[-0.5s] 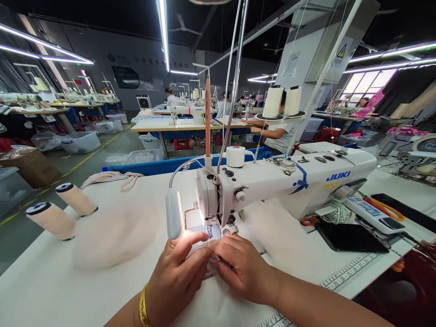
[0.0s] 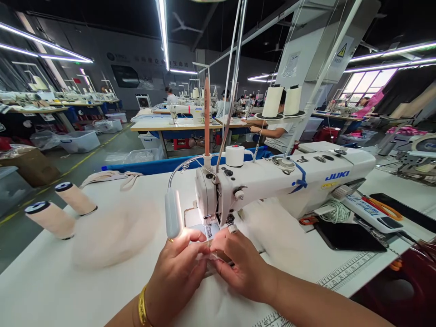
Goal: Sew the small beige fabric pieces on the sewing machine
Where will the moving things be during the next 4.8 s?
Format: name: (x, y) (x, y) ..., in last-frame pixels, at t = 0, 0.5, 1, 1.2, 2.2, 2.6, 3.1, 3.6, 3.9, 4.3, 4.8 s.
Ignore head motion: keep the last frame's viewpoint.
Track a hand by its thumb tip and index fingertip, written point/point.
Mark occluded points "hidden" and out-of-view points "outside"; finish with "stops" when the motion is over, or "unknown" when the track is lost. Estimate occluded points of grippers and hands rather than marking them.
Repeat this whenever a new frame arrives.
small sheer beige fabric piece: (211, 262) outside (218, 272) (218, 263) (217, 261) (216, 261) (216, 258) (215, 256) (215, 256) (213, 254) (213, 251)
left hand: (198, 250)/(208, 254) (238, 317)/outside (206, 252)/(210, 265) (208, 250)/(211, 265) (207, 248)/(214, 247) (206, 253)/(209, 267) (207, 249)/(213, 257) (206, 250)/(213, 260) (205, 246)/(213, 254) (203, 240)/(211, 246) (202, 237)/(209, 241)
right hand: (217, 256)/(212, 256) (244, 323)/(252, 324) (215, 245)/(220, 247) (220, 243)/(223, 246) (224, 243)/(216, 245) (231, 254)/(226, 265) (231, 249)/(223, 256) (230, 252)/(225, 263) (229, 249)/(225, 260) (231, 246)/(225, 254) (228, 241)/(215, 243)

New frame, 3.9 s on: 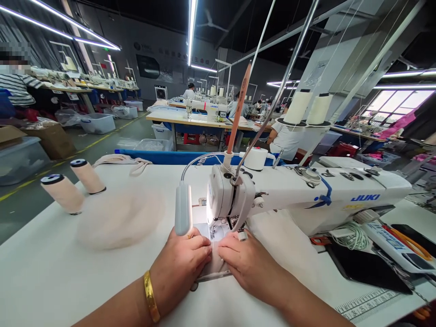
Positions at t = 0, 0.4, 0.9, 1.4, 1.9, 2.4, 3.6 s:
small sheer beige fabric piece: (216, 259) (214, 256) (214, 253) (211, 251) (214, 250) (215, 252) (212, 239)
left hand: (208, 246)/(215, 256) (206, 239)/(213, 248) (205, 236)/(211, 242) (202, 240)/(202, 236) (208, 259)/(209, 270) (207, 255)/(211, 267) (203, 239)/(207, 248)
right hand: (231, 254)/(226, 265) (234, 251)/(226, 259) (231, 245)/(218, 245) (232, 250)/(213, 248) (225, 255)/(220, 265) (231, 256)/(226, 267) (231, 244)/(215, 236)

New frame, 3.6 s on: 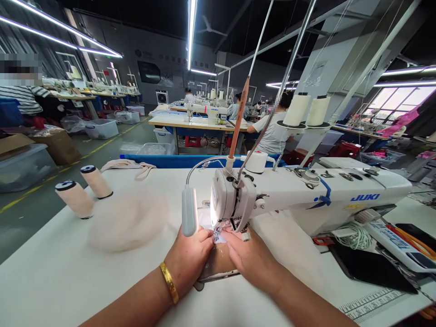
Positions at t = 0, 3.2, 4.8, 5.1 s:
small sheer beige fabric piece: (217, 240) (239, 277) (229, 290) (229, 289)
left hand: (208, 240)/(212, 248) (229, 253)/(233, 251) (228, 259)/(215, 277) (227, 257)/(217, 278)
right hand: (235, 245)/(219, 237) (274, 286)/(272, 291) (222, 258)/(223, 257) (222, 261)/(224, 258)

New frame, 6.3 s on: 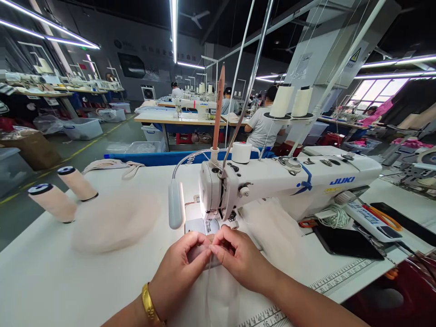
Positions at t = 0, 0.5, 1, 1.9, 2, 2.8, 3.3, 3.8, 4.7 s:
small sheer beige fabric piece: (219, 280) (221, 282) (221, 282) (218, 294) (220, 289) (218, 270) (218, 266) (215, 267) (211, 235)
left hand: (216, 248)/(208, 256) (217, 251)/(206, 255) (217, 250)/(202, 256) (222, 262)/(205, 277) (216, 258)/(204, 274) (206, 244)/(209, 254) (207, 246)/(213, 241) (202, 285)/(208, 268) (209, 238)/(207, 253)
right hand: (213, 247)/(217, 252) (215, 250)/(218, 256) (215, 250)/(219, 258) (218, 261)/(224, 269) (218, 256)/(223, 261) (221, 241)/(216, 249) (222, 235)/(216, 238) (223, 288)/(219, 261) (226, 226)/(229, 232)

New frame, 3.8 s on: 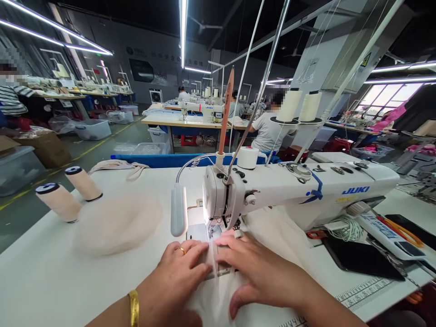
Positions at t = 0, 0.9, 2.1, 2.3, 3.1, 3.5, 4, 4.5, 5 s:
small sheer beige fabric piece: (217, 277) (214, 242) (216, 251) (215, 244) (216, 271) (216, 267) (214, 258) (214, 245) (215, 254)
left hand: (203, 297)/(209, 277) (212, 245)/(209, 261) (208, 248)/(208, 259) (211, 240)/(207, 257) (204, 275)/(209, 294) (202, 264)/(214, 282) (203, 250)/(211, 263) (204, 242)/(211, 253) (201, 264)/(207, 283)
right hand: (225, 301)/(221, 271) (230, 234)/(233, 241) (226, 243)/(219, 251) (224, 236)/(219, 245) (236, 276)/(236, 285) (229, 272)/(234, 279) (235, 257)/(229, 266) (222, 236)/(217, 246) (222, 274)/(230, 279)

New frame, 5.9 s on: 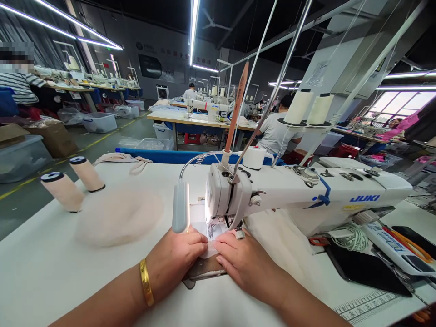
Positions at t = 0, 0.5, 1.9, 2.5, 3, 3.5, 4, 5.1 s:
small sheer beige fabric piece: (211, 245) (208, 239) (216, 262) (212, 253) (212, 250) (211, 235) (210, 237) (185, 247)
left hand: (199, 245)/(203, 258) (196, 234)/(199, 248) (207, 256)/(210, 266) (207, 265)/(213, 281) (197, 253)/(201, 271) (200, 233)/(199, 249) (200, 242)/(207, 255) (188, 230)/(195, 237)
right hand: (222, 255)/(219, 259) (221, 250)/(217, 252) (231, 254)/(220, 254) (229, 268)/(227, 276) (228, 260)/(221, 266) (224, 248)/(213, 246) (227, 250)/(218, 255) (194, 274)/(184, 256)

